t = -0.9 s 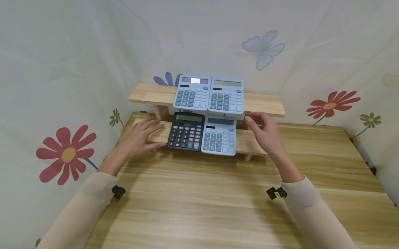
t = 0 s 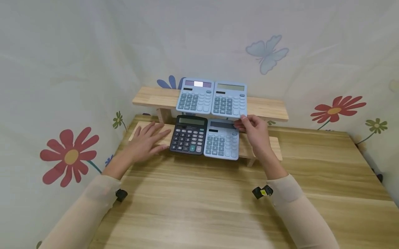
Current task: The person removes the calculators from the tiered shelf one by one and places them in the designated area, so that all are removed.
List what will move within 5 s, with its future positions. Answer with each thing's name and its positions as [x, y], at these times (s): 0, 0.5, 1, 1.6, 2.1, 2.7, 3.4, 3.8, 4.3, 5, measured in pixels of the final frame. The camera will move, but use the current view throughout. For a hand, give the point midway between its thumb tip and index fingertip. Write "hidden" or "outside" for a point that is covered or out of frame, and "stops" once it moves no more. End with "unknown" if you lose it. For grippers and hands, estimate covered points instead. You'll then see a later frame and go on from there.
light blue calculator: [229, 100] [232, 102] [232, 103] [237, 107] [238, 107] [259, 107] [312, 115] [312, 134] [307, 143] [303, 144]
right hand: [235, 117] [238, 120] [235, 118] [238, 123] [239, 120] [261, 120] [312, 126] [313, 143] [310, 150] [304, 153]

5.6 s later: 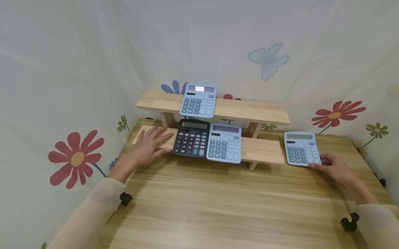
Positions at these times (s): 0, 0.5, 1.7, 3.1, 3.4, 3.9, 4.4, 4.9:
right hand: [305, 158] [306, 160] [307, 160] [273, 139] [243, 131] [216, 119] [204, 118] [204, 117]

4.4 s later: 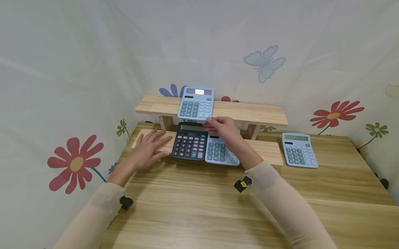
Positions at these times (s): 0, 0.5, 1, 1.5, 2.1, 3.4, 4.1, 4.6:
light blue calculator: [196, 103] [196, 103] [198, 105] [199, 106] [199, 106] [199, 112] [201, 111] [208, 110]

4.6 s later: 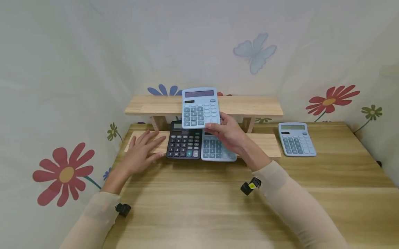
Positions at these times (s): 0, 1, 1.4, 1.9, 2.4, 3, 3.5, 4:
light blue calculator: [201, 108] [202, 107] [203, 108] [205, 110] [211, 108] [244, 109] [278, 104] [310, 112]
right hand: [203, 118] [204, 117] [205, 118] [208, 121] [214, 119] [245, 120] [278, 115] [310, 122]

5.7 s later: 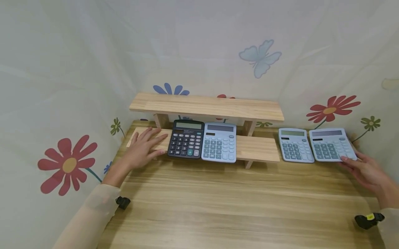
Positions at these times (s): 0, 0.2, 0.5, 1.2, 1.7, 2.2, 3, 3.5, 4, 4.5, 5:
right hand: [335, 150] [335, 150] [334, 151] [340, 154] [341, 157] [340, 158] [337, 158] unknown

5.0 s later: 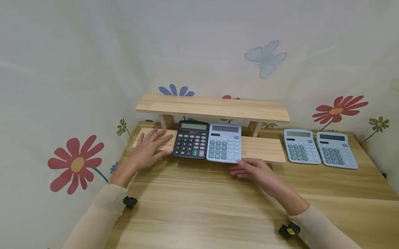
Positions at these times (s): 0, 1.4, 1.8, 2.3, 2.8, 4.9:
light blue calculator: [224, 143] [229, 147] [229, 147] [230, 152] [238, 150] [316, 172]
right hand: [231, 162] [235, 161] [235, 159] [237, 160] [245, 157] [323, 177]

